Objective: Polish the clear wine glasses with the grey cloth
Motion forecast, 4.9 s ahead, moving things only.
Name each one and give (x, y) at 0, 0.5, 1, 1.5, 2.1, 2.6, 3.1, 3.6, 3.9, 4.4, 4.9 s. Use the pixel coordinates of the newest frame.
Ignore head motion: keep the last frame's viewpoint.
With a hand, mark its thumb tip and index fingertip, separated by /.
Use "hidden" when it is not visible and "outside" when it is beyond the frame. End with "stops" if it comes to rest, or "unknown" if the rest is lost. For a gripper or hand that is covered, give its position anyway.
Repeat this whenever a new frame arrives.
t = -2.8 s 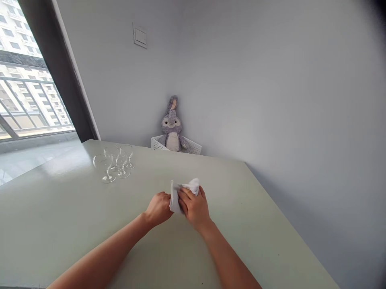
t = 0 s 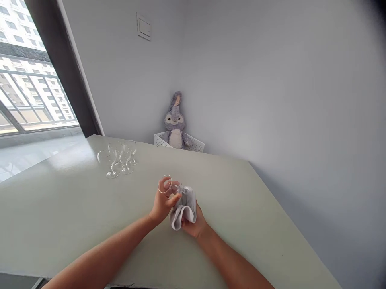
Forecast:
grey cloth: (185, 209) (166, 234) (166, 234) (166, 234) (166, 224) (186, 215) (211, 195) (187, 215) (189, 214) (193, 209) (193, 208)
clear wine glass: (173, 190) (173, 192) (222, 172) (229, 170) stops
clear wine glass: (125, 161) (125, 161) (125, 161) (125, 161) (125, 161) (136, 168) (173, 180) (179, 196) (180, 194) stops
left hand: (181, 194)/(173, 182) (181, 198)/(175, 186) (183, 203)/(185, 188) (177, 195)/(179, 185) (130, 168)/(117, 167) (144, 168)/(138, 164) (173, 186)/(170, 175) (182, 200)/(185, 187) (183, 199)/(185, 189) (186, 202)/(185, 192) (184, 197)/(183, 192)
right hand: (189, 194)/(176, 205) (185, 201)/(183, 193) (216, 176)/(215, 179) (227, 176)/(228, 175) (175, 203)/(177, 207) (193, 193)/(191, 192) (212, 187)/(211, 184) (184, 206)/(181, 206) (193, 193)/(187, 194) (194, 194)/(191, 197) (196, 193)/(191, 194)

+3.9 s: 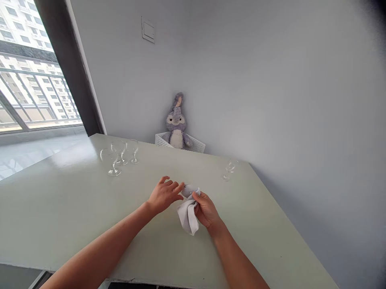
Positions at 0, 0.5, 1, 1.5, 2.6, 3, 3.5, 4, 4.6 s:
grey cloth: (189, 210) (193, 206) (192, 205) (190, 201) (194, 190) (192, 188) (180, 211) (186, 195) (186, 208)
clear wine glass: (180, 192) (183, 193) (183, 193) (178, 199) (189, 191) (183, 186) (180, 192) (176, 187) (181, 197)
left hand: (183, 197)/(185, 187) (186, 200)/(185, 191) (184, 195)/(183, 191) (180, 198)/(175, 206) (183, 195)/(185, 186) (179, 197)/(186, 183) (183, 192)/(186, 189) (180, 185)/(177, 179) (188, 206)/(183, 186)
right hand: (193, 191)/(188, 193) (195, 192)/(191, 195) (196, 192)/(191, 192) (191, 204)/(189, 208) (202, 184)/(194, 184) (191, 192)/(185, 186) (183, 203)/(181, 208) (189, 202)/(184, 193) (185, 200)/(184, 193)

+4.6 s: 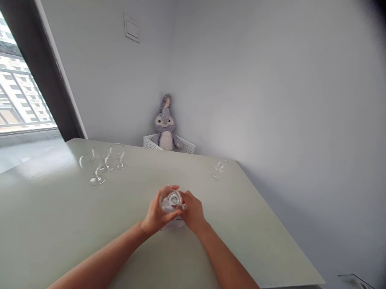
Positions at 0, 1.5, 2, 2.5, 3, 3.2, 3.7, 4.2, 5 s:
grey cloth: (178, 213) (171, 215) (166, 217) (170, 203) (198, 208) (175, 214) (179, 216) (181, 214) (175, 216)
clear wine glass: (173, 201) (226, 177) stops
clear wine glass: (92, 169) (92, 169) (92, 169) (105, 170) (165, 183) (169, 190) (172, 193) (175, 197) (174, 199)
left hand: (180, 210)/(174, 190) (141, 176)/(134, 170) (105, 171)/(79, 171) (115, 172)/(108, 169) (164, 188)/(161, 177) (170, 193)/(170, 182) (169, 194)/(177, 188) (177, 205)/(176, 198) (176, 203)/(173, 198)
right hand: (177, 204)/(176, 196) (220, 185)/(221, 185) (167, 215)/(163, 207) (170, 211)/(169, 213) (207, 187)/(204, 184) (186, 196)/(180, 190) (184, 198)/(179, 200) (185, 206)/(183, 208) (184, 202)/(178, 208)

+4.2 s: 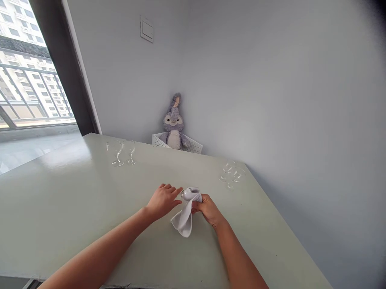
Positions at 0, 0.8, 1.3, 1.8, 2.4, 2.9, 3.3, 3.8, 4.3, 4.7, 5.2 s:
grey cloth: (186, 211) (180, 212) (191, 198) (186, 194) (193, 197) (188, 209) (185, 212) (181, 205) (179, 216) (181, 234) (181, 234)
clear wine glass: (182, 194) (181, 196) (177, 201) (180, 199) (188, 193) (191, 187) (178, 192) (176, 190) (180, 192) (178, 192) (215, 175)
left hand: (183, 202)/(182, 196) (182, 200)/(179, 195) (177, 200)/(172, 209) (177, 202)/(170, 208) (183, 200)/(185, 187) (184, 196)/(184, 183) (181, 189)/(178, 184) (173, 182)/(177, 188) (182, 198)/(173, 182) (183, 199)/(175, 182) (185, 212)/(189, 194)
right hand: (191, 203)/(189, 205) (190, 200)/(184, 205) (196, 200)/(188, 197) (181, 203)/(176, 194) (206, 189)/(191, 188) (187, 195)/(183, 198) (180, 206)/(180, 204) (177, 215)/(178, 202) (192, 194)/(176, 193) (184, 199)/(185, 192) (208, 178)/(207, 179)

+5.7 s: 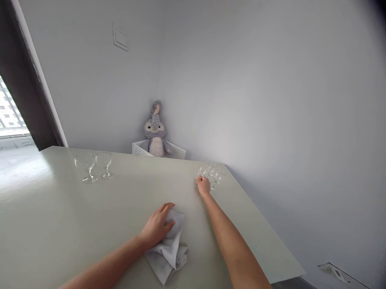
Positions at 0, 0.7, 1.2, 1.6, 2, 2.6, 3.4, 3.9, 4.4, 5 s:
grey cloth: (169, 247) (165, 249) (167, 239) (170, 233) (164, 221) (165, 216) (171, 228) (169, 224) (167, 203) (179, 209)
clear wine glass: (105, 165) (105, 165) (103, 168) (136, 179) (157, 200) (161, 205) (162, 221) (163, 217) (160, 207) (172, 204)
left hand: (169, 222)/(175, 207) (140, 194)/(136, 188) (113, 169)/(96, 168) (141, 184)/(135, 178) (157, 205)/(155, 192) (160, 206)/(168, 198) (164, 220)/(163, 228) (163, 226)/(158, 226) (156, 211)/(155, 214) (166, 213)/(167, 200)
right hand: (199, 179)/(197, 180) (172, 222)/(177, 218) (176, 207)/(175, 204) (180, 202)/(178, 198) (182, 201)/(175, 196) (174, 206)/(169, 214) (174, 230)/(170, 227) (169, 227)/(167, 229) (168, 223)/(162, 207) (186, 194)/(175, 199)

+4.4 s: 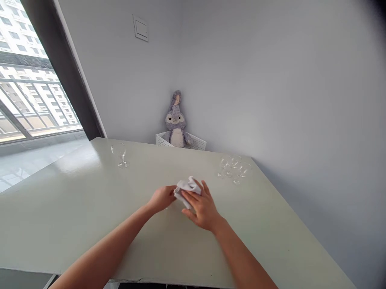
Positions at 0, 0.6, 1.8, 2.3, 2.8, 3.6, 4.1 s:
grey cloth: (187, 190) (198, 197) (194, 195) (187, 212) (177, 236) (177, 236) (163, 237)
clear wine glass: (180, 193) (191, 191) (182, 194) (173, 192) (211, 182) (232, 174) (228, 175)
left hand: (177, 196)/(176, 199) (186, 199)/(187, 188) (189, 204)/(183, 186) (181, 196)/(171, 181) (189, 205)/(189, 186) (162, 178)/(159, 172) (122, 164)/(106, 163)
right hand: (188, 208)/(182, 193) (206, 183)/(195, 187) (190, 199)/(190, 191) unknown

